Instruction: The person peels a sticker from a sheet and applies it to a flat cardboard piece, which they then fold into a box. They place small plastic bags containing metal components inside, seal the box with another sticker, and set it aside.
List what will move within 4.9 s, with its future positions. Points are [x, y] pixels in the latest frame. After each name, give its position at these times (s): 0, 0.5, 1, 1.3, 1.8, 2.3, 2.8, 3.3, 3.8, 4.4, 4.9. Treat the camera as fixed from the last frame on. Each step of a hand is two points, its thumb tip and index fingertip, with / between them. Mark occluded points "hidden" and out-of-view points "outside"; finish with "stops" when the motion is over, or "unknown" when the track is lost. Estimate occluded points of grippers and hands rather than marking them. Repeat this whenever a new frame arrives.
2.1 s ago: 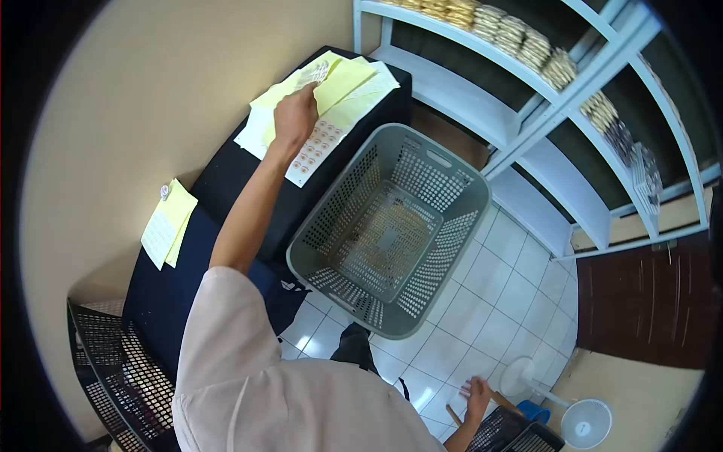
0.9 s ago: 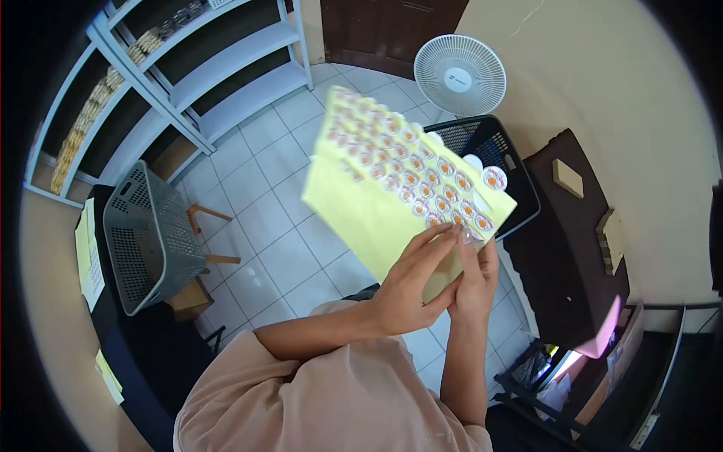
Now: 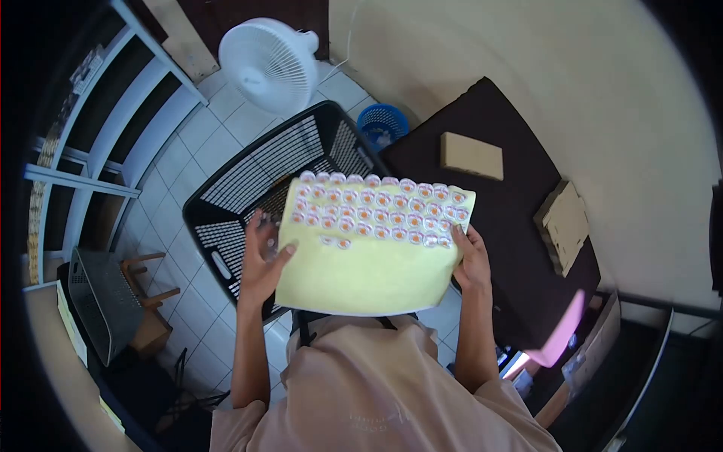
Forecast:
yellow sticker sheet: [373, 245] [530, 163] [555, 148] [536, 194] [524, 227] [521, 239] [527, 241] [528, 239] [525, 242] [576, 234] [568, 220]
left hand: [291, 245]/[265, 214] [467, 157]/[449, 125] [514, 142]/[500, 118] [475, 205]/[464, 190] [485, 224]/[477, 208] [491, 231]/[486, 214] [495, 238]/[497, 213] [493, 237]/[489, 210] [490, 238]/[485, 221] [556, 211]/[552, 204] [528, 194]/[530, 190]
right hand: [455, 225]/[447, 215] [545, 187]/[544, 176] [568, 178]/[567, 171] [541, 211]/[539, 203] [538, 259]/[538, 255] [533, 279]/[535, 281] [536, 279]/[538, 278] [531, 275]/[533, 275] [538, 280]/[538, 283] [617, 270]/[614, 259] [576, 305]/[571, 282]

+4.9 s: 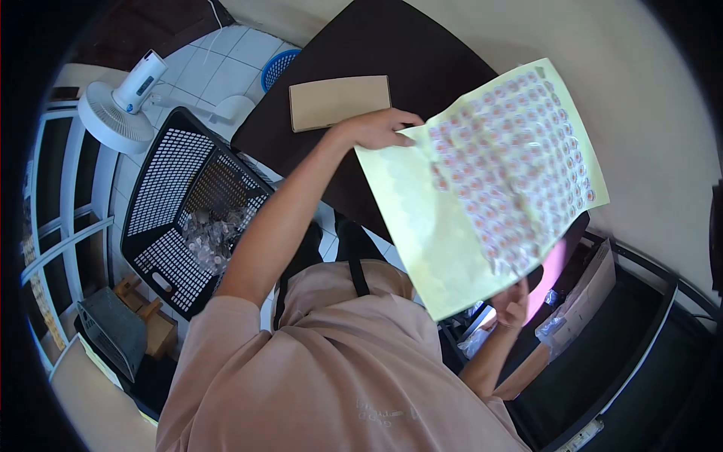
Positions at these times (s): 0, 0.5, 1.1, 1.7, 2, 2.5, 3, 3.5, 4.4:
yellow sticker sheet: [480, 186] [446, 188] [434, 220] [432, 211] [432, 210] [432, 210] [404, 200] stops
round sticker: hidden hidden hidden hidden hidden hidden [343, 182] [339, 98] [335, 102]
left hand: [417, 141]/[427, 131] [384, 142]/[398, 137] [383, 180]/[388, 162] [383, 238]/[381, 233] [378, 237]/[380, 234] [377, 240]/[379, 235] [334, 188]/[341, 182] [320, 125]/[315, 113] [332, 126]/[331, 112]
right hand: [510, 306]/[514, 261] [501, 221]/[498, 215] [425, 288]/[422, 284] [419, 280]/[413, 300] [423, 241]/[423, 246] [396, 198]/[389, 191] [352, 182]/[353, 178] [345, 93]/[345, 91] [339, 98]/[344, 96]

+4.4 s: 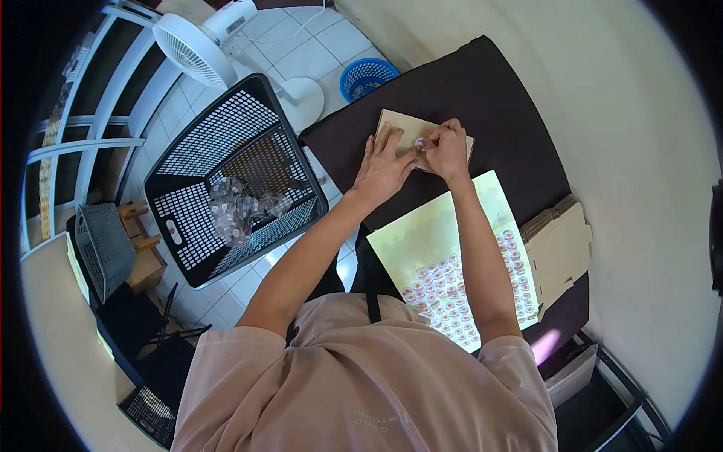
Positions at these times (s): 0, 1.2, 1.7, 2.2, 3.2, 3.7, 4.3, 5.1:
yellow sticker sheet: [450, 262] [450, 262] [450, 262] [450, 262] [463, 275] [465, 280] [459, 281] [457, 281]
round sticker: [420, 144] [422, 144] [423, 145] [501, 73] stops
closed cardboard box: [421, 144] [418, 145] [419, 144] [495, 72] [506, 79] stops
left hand: [411, 167]/[415, 153] [409, 176]/[419, 149] [409, 176]/[418, 154] [297, 239]/[294, 222] [385, 248]/[381, 247] [378, 269]/[378, 265] [386, 273]/[383, 267] [380, 271]/[377, 265]
right hand: [426, 141]/[431, 142] [437, 147]/[444, 140] [448, 179]/[452, 148] [503, 109]/[518, 86] [556, 282]/[565, 300] [555, 292]/[558, 298] [564, 287]/[566, 294] [556, 284]/[553, 294]

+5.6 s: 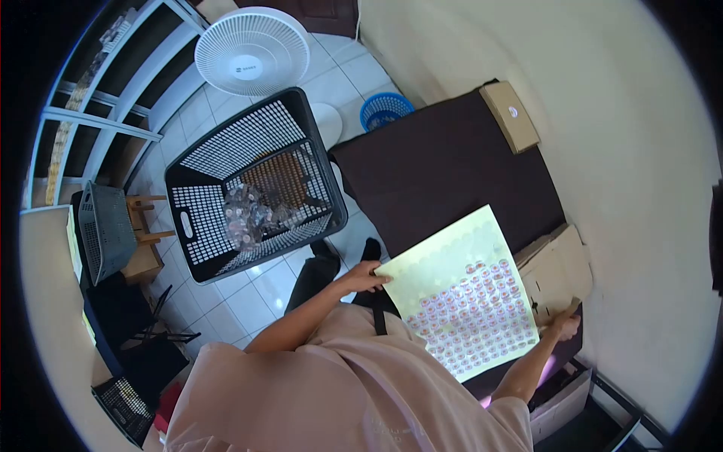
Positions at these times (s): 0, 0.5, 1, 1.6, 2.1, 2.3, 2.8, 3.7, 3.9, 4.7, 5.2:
foldable cardboard box blank: [557, 275] [591, 278] [633, 281] [450, 145] [413, 162] [414, 158] [416, 156] [415, 162] [414, 161] [413, 168] [420, 169]
left hand: [392, 280]/[387, 277] [392, 267]/[385, 266] [392, 247]/[386, 243] [379, 171]/[384, 170] [381, 225]/[380, 204] [378, 207]/[372, 194] [371, 188]/[363, 177] [346, 198]/[357, 185] [351, 182]/[354, 178] [359, 160]/[364, 138] [375, 171]/[377, 155]
right hand: [572, 305]/[570, 315] [586, 314]/[584, 317] [622, 302]/[623, 307] [499, 176]/[507, 175] [414, 228]/[420, 214] [425, 218]/[430, 209] [441, 202]/[448, 193] [454, 223]/[450, 214] [451, 214]/[452, 211] [454, 186]/[459, 178] [450, 205]/[456, 188]

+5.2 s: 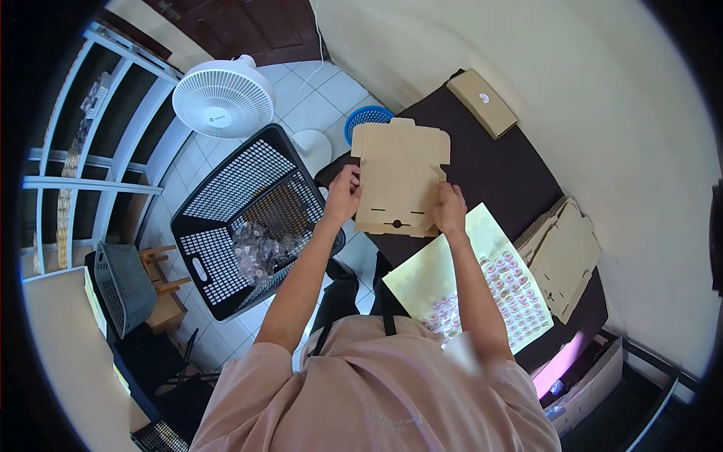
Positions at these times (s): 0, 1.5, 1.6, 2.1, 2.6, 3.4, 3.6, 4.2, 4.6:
left hand: [360, 188]/[358, 173] [344, 217]/[352, 207] [346, 212]/[351, 202] [368, 208]/[370, 202] [375, 211]/[368, 216] [385, 215]/[379, 210] [386, 213]/[379, 209] [366, 177]/[358, 167] [369, 179]/[369, 169]
right hand: [439, 205]/[441, 188] [452, 215]/[446, 209] [450, 212]/[446, 208] [433, 209]/[432, 205] [419, 224]/[432, 212] [422, 222]/[419, 215] [421, 221]/[418, 213] [455, 176]/[464, 174] [447, 180]/[450, 169]

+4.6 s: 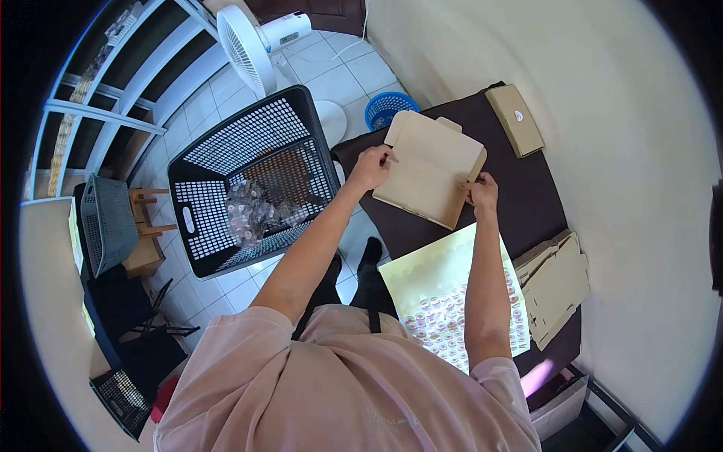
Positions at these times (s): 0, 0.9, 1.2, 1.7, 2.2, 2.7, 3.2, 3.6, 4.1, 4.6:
small plastic bag of metal parts: hidden hidden hidden hidden [244, 218] [226, 207] [225, 203] [320, 195] [347, 210] [360, 219]
left hand: [389, 165]/[391, 154] [392, 157]/[391, 144] [364, 180]/[361, 164] [249, 229]/[247, 219] [249, 219]/[251, 232] [218, 212]/[222, 208] [198, 197]/[209, 196] [262, 181]/[263, 161] [349, 212]/[354, 207] [357, 225]/[363, 220]
right hand: [464, 185]/[469, 175] [463, 187]/[471, 180] [470, 191]/[481, 185] [463, 199]/[471, 198] [411, 259]/[420, 256] [297, 226]/[302, 221] [236, 197]/[239, 193] [329, 198]/[329, 192] [355, 202]/[360, 189] [366, 209]/[370, 200]

